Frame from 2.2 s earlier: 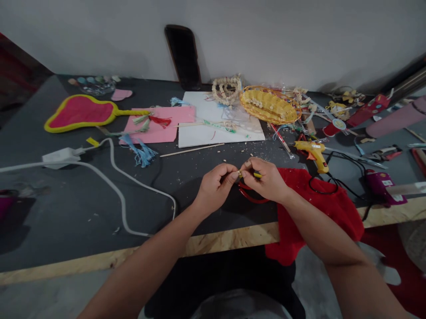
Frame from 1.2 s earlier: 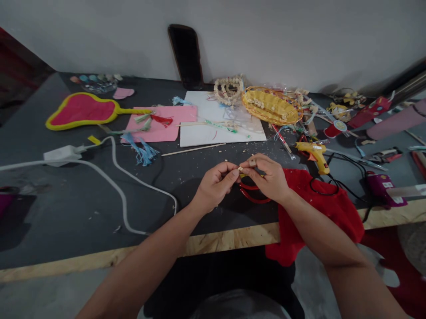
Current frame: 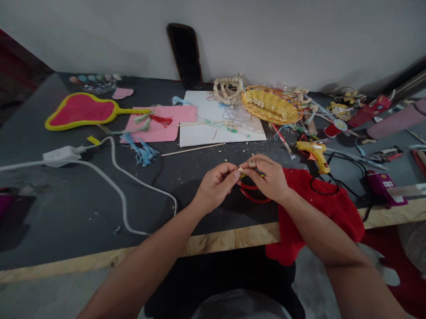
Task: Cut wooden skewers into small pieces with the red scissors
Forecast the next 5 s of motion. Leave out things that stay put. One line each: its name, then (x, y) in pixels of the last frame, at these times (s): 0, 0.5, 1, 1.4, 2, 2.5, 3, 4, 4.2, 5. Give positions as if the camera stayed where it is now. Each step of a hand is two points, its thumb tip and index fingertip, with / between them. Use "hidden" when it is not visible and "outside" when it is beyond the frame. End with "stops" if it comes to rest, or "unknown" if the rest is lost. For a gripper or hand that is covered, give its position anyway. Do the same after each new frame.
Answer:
short wooden skewer piece: (240, 169) (225, 158) (222, 156) (228, 160) (239, 168) (240, 171) (240, 171) (229, 162) (228, 160) (224, 157)
left hand: (242, 171)/(240, 177) (229, 160)/(228, 164) (227, 158)/(226, 161) (233, 162)/(231, 165) (240, 170)/(239, 171) (242, 173)/(240, 176) (241, 173)/(241, 176) (232, 164)/(232, 168) (230, 162)/(231, 166) (227, 159)/(226, 163)
right hand: (243, 170)/(240, 172) (260, 151)/(258, 154) (260, 153)/(252, 153) (255, 154)/(253, 155) (241, 169)/(242, 169) (242, 172)/(242, 172) (242, 172)/(242, 173) (250, 161)/(248, 162) (253, 160)/(249, 160) (251, 187)/(241, 169)

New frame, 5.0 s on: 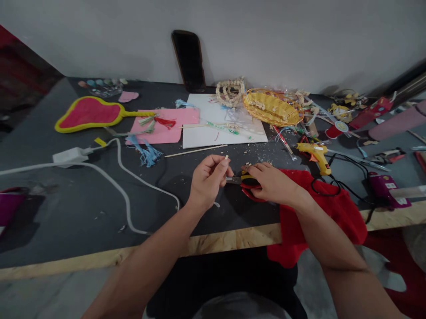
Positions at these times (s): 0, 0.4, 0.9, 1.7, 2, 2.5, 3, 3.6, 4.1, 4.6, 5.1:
scissors with red and yellow handles: (244, 182) (252, 147) (241, 170) stops
right hand: (252, 188)/(242, 171) (254, 165)/(258, 141) (242, 202)/(237, 157) (238, 192)/(235, 160) (238, 191)/(235, 159) (237, 191)/(234, 160) stops

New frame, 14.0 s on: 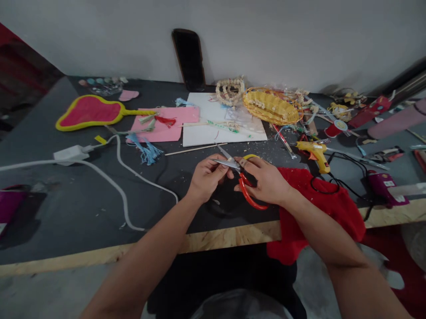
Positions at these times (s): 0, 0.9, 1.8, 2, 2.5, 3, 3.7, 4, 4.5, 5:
scissors with red and yellow handles: (242, 171) (242, 172) (242, 171) (241, 171) (241, 173) (242, 173) (243, 169) (244, 166) (264, 147) (283, 138)
short wooden skewer piece: (229, 160) (228, 162) (227, 163) (227, 163) (228, 162) (228, 160) (222, 161) (223, 158) (215, 151) (219, 153)
left hand: (232, 164)/(228, 170) (233, 164)/(227, 172) (232, 166)/(226, 169) (232, 166)/(226, 170) (231, 163)/(227, 169) (230, 165)/(227, 171) (232, 164)/(226, 166) (232, 162)/(230, 163) (221, 151)/(224, 151) (223, 152)/(222, 155)
right hand: (235, 189)/(234, 161) (233, 194)/(233, 164) (234, 192)/(233, 160) (234, 191)/(232, 160) (233, 193)/(231, 171) (233, 196)/(233, 169) (236, 188)/(236, 156) (237, 183)/(239, 153) (250, 160)/(261, 135) (268, 150)/(290, 121)

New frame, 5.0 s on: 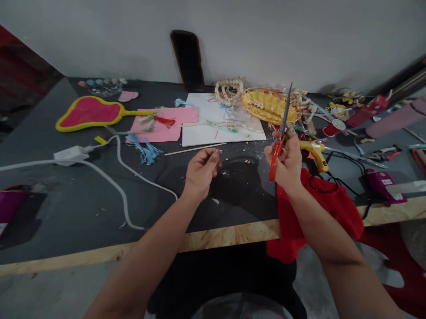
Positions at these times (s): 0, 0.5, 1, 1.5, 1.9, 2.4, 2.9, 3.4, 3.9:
scissors with red and yellow handles: (280, 137) (273, 143) (262, 146) (241, 165) (242, 167) (271, 143) (278, 141) (276, 141) (258, 147)
short wooden skewer piece: (217, 152) (215, 163) (218, 158) (210, 154) (210, 154) (220, 158) (217, 155) (231, 151) hidden
left hand: (221, 152)/(221, 155) (221, 167)/(221, 166) (227, 165)/(226, 166) (226, 159)/(220, 158) (225, 160)/(221, 159) (226, 164)/(225, 163) (216, 161)/(220, 157) (235, 154)/(235, 151) (229, 162)/(229, 155)
right hand: (266, 149)/(287, 121) (261, 150)/(279, 123) (249, 160)/(258, 134) (235, 181)/(235, 154) (234, 182)/(234, 156) (257, 152)/(264, 132) (263, 145)/(270, 127) (261, 147)/(266, 129) (255, 157)/(260, 134)

